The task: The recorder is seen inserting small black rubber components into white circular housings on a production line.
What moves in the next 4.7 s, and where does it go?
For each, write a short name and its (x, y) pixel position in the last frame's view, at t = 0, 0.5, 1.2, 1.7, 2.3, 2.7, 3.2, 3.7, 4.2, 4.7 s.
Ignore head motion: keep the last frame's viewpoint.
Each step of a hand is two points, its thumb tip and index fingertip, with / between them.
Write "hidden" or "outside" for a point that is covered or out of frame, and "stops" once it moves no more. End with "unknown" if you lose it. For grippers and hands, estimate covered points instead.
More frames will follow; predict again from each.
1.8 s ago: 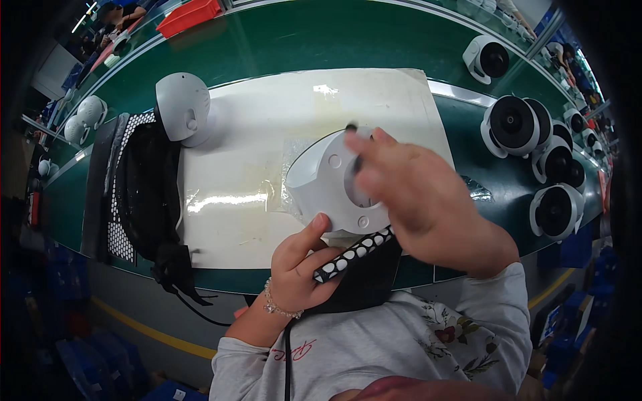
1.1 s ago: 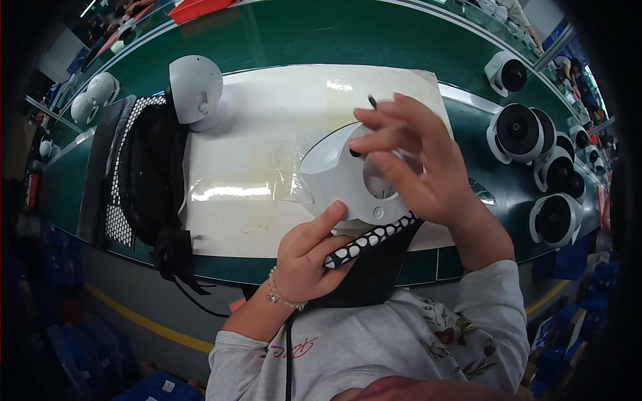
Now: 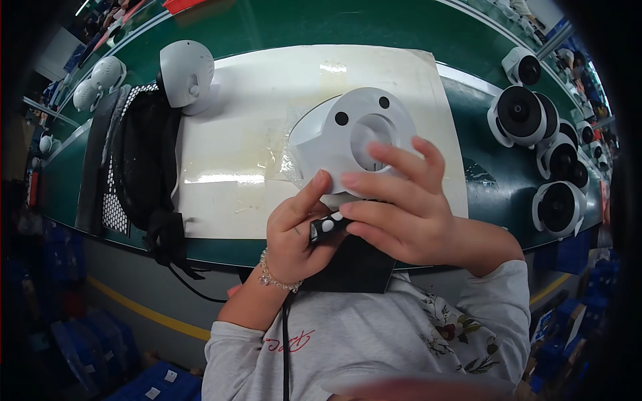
white round fan housing: (349, 142) (355, 144) (358, 144) (372, 68) (441, 23) stops
white round fan housing: (516, 116) (516, 116) (516, 116) (516, 116) (516, 116) (522, 117) (439, 128) (358, 143) stops
black sheet of rubber pads: (356, 256) (364, 235) (367, 231) (366, 236) (360, 237) (361, 242) (363, 259) (347, 231) (348, 231) (352, 238)
left hand: (345, 225)/(344, 204) (344, 226)/(340, 192) (337, 222)/(319, 172) (338, 234)/(336, 220) (336, 231)/(332, 221) (335, 238)/(331, 225) (338, 250)/(333, 247) (301, 229)/(283, 207) (304, 227)/(290, 209) (317, 232)/(308, 226)
right hand: (360, 232)/(359, 206) (409, 170)/(411, 161) (427, 163)/(415, 128) (414, 44)/(412, 41) (408, 92)/(418, 74) (485, 145)/(500, 134) (461, 103)/(457, 80) (413, 220)/(416, 151) (391, 208)/(399, 185) (393, 220)/(425, 219)

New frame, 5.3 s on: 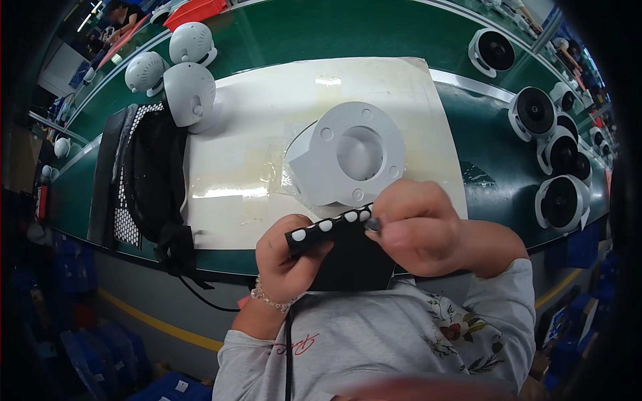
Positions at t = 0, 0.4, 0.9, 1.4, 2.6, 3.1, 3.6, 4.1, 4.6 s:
white round fan housing: (347, 155) (345, 157) (343, 154) (343, 155) (333, 153) (317, 165) (306, 168) (313, 166) (325, 162)
black sheet of rubber pads: (349, 249) (367, 246) (368, 244) (368, 246) (368, 246) (368, 250) (367, 250) stops
small black rubber pad: (373, 129) (365, 84) (365, 89) (363, 81) (364, 83) (335, 143) (334, 140) stops
small black rubber pad: (373, 226) (376, 54) (375, 53) (375, 46) (403, 69) (329, 78) (341, 83) (372, 196) (365, 196)
left hand: (327, 242)/(317, 238) (342, 240)/(335, 231) (340, 237)/(330, 228) (340, 239)/(333, 230) (337, 242)/(335, 229) (339, 243)/(335, 232) (342, 237)/(334, 231) (343, 238)/(338, 222) (342, 235)/(340, 220)
right hand: (376, 230)/(378, 233) (381, 121)/(375, 52) (382, 121)/(374, 52) (382, 120)/(375, 44) (385, 133)/(397, 62) (343, 145)/(327, 75) (346, 141)/(336, 84) (373, 199)/(372, 192) (380, 238)/(373, 190)

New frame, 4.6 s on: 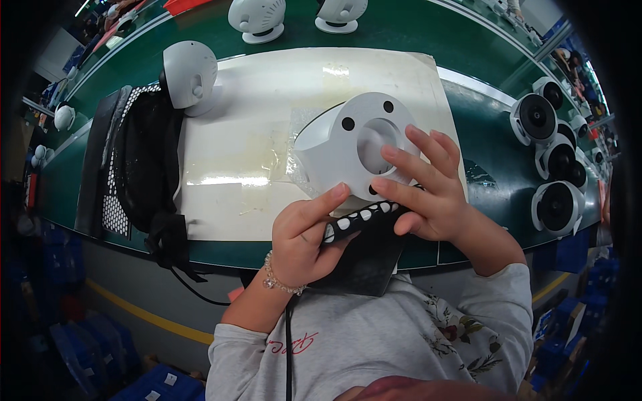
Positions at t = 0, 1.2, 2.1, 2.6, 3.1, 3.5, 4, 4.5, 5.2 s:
white round fan housing: (353, 148) (354, 151) (501, 26) (547, 85) stops
white round fan housing: (341, 11) (341, 11) (341, 11) (432, 4) (446, 9) (365, 136) (360, 147) stops
white round fan housing: (257, 17) (257, 17) (257, 17) (257, 17) (257, 17) (257, 17) (401, 16) (432, 58) (431, 57)
left hand: (348, 228)/(348, 212) (344, 229)/(338, 220) (339, 234)/(334, 222) (339, 231)/(329, 223) (339, 233)/(331, 224) (334, 245)/(336, 229) (338, 239)/(330, 234) (333, 234)/(328, 222) (327, 243)/(311, 237)
right hand: (392, 232)/(384, 182) (417, 201)/(413, 165) (453, 61)/(459, 61) (402, 46)/(407, 36) (435, 38)/(443, 31) (381, 126)/(365, 100) (385, 49)/(390, 36) (422, 115)/(422, 96) (402, 222)/(414, 200)

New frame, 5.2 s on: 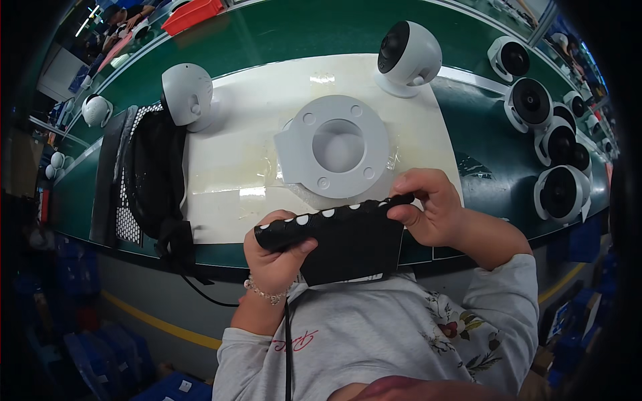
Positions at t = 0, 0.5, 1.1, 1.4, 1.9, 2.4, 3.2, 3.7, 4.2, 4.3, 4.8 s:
white round fan housing: (333, 146) (333, 146) (333, 146) (333, 146) (328, 148) (321, 148) (311, 152) (309, 154) (326, 146) stops
black sheet of rubber pads: (346, 241) (344, 241) (346, 245) (344, 241) (356, 238) (356, 238) (351, 245) (352, 246) (343, 255) (342, 252) (351, 238)
small black rubber pad: hidden hidden (364, 201) (368, 231) (354, 75) (318, 115) (312, 118) stops
small black rubber pad: hidden (397, 184) (382, 216) (379, 260) (356, 152) (320, 44) (333, 183) stops
left hand: (316, 241)/(300, 235) (322, 241)/(304, 239) (327, 241)/(307, 236) (328, 240)/(309, 235) (336, 235)/(323, 218) (336, 230)/(323, 219) (338, 230)/(327, 216) (336, 226)/(327, 213) stops
right hand: (385, 217)/(392, 194) (387, 208)/(396, 195) (372, 222)/(381, 228) (377, 251)/(385, 271) (377, 115)/(371, 54) (338, 125)/(318, 48) (350, 187)/(343, 175) (339, 182)/(343, 176) (340, 227)/(336, 212) (344, 228)/(346, 219) (384, 178)/(384, 169)

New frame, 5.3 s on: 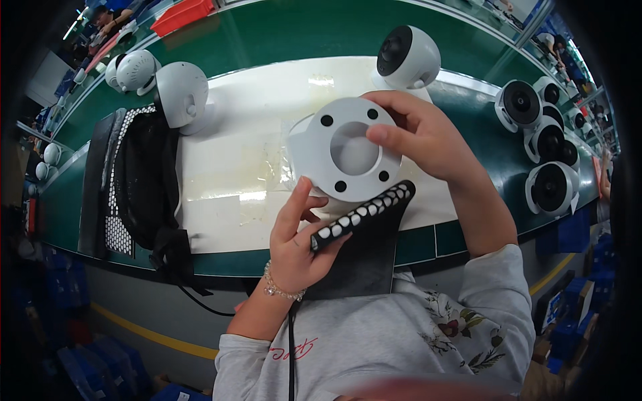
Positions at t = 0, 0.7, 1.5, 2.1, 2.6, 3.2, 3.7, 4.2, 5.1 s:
white round fan housing: (344, 150) (282, 15) (337, 9) stops
white round fan housing: (408, 58) (408, 58) (411, 60) (349, 143) (346, 146) (346, 146) (346, 146) (346, 146) (342, 153)
black sheet of rubber pads: (363, 241) (361, 242) (359, 244) (357, 245) (353, 261) (350, 249) (351, 260) (368, 227) (366, 240)
small black rubber pad: hidden hidden hidden hidden hidden (381, 247) (353, 242) (359, 321) (385, 67)
left hand: (342, 229)/(330, 219) (336, 248)/(333, 231) (336, 243)/(330, 231) (333, 241)/(325, 228) (338, 246)/(329, 233) (339, 244)/(330, 235) (345, 243)/(336, 232) (340, 250)/(343, 233) (349, 234)/(337, 226)
right hand: (371, 128)/(361, 106) (292, 36)/(296, 31) (386, 111)/(387, 90) (388, 103)/(374, 77) (364, 238)/(361, 224) (382, 246)/(388, 246) (360, 236)/(362, 244) (363, 292)/(367, 331) (385, 130)/(377, 84)

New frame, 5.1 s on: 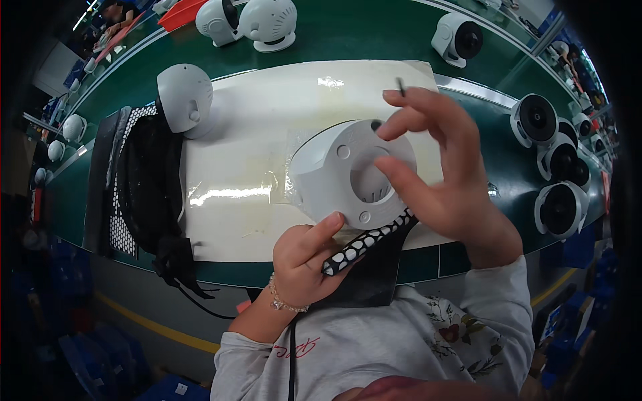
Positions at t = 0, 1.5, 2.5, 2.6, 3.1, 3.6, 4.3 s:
white round fan housing: (349, 174) (353, 173) (358, 175) (358, 175) (354, 185) (465, 42) (473, 45)
white round fan housing: (269, 22) (269, 22) (269, 22) (269, 22) (269, 22) (269, 22) outside
black sheet of rubber pads: (369, 261) (364, 275) (369, 262) (369, 262) (373, 263) (369, 262) (369, 255)
small black rubber pad: (377, 125) (388, 135) (388, 135) (388, 135) hidden hidden hidden
small black rubber pad: (400, 87) (364, 216) (364, 216) (364, 216) (364, 216) hidden hidden
left hand: (352, 253)/(340, 245) (353, 251)/(345, 235) (356, 254)/(339, 211) (355, 254)/(337, 212) (351, 259)/(335, 247) (346, 268)/(330, 259) (343, 266)/(329, 257)
right hand: (396, 155)/(390, 107) (380, 253)/(379, 231) (409, 200)/(408, 193) (411, 203)/(411, 193) (351, 171)/(336, 124) (443, 58)/(447, 52) (405, 41)/(405, 30)

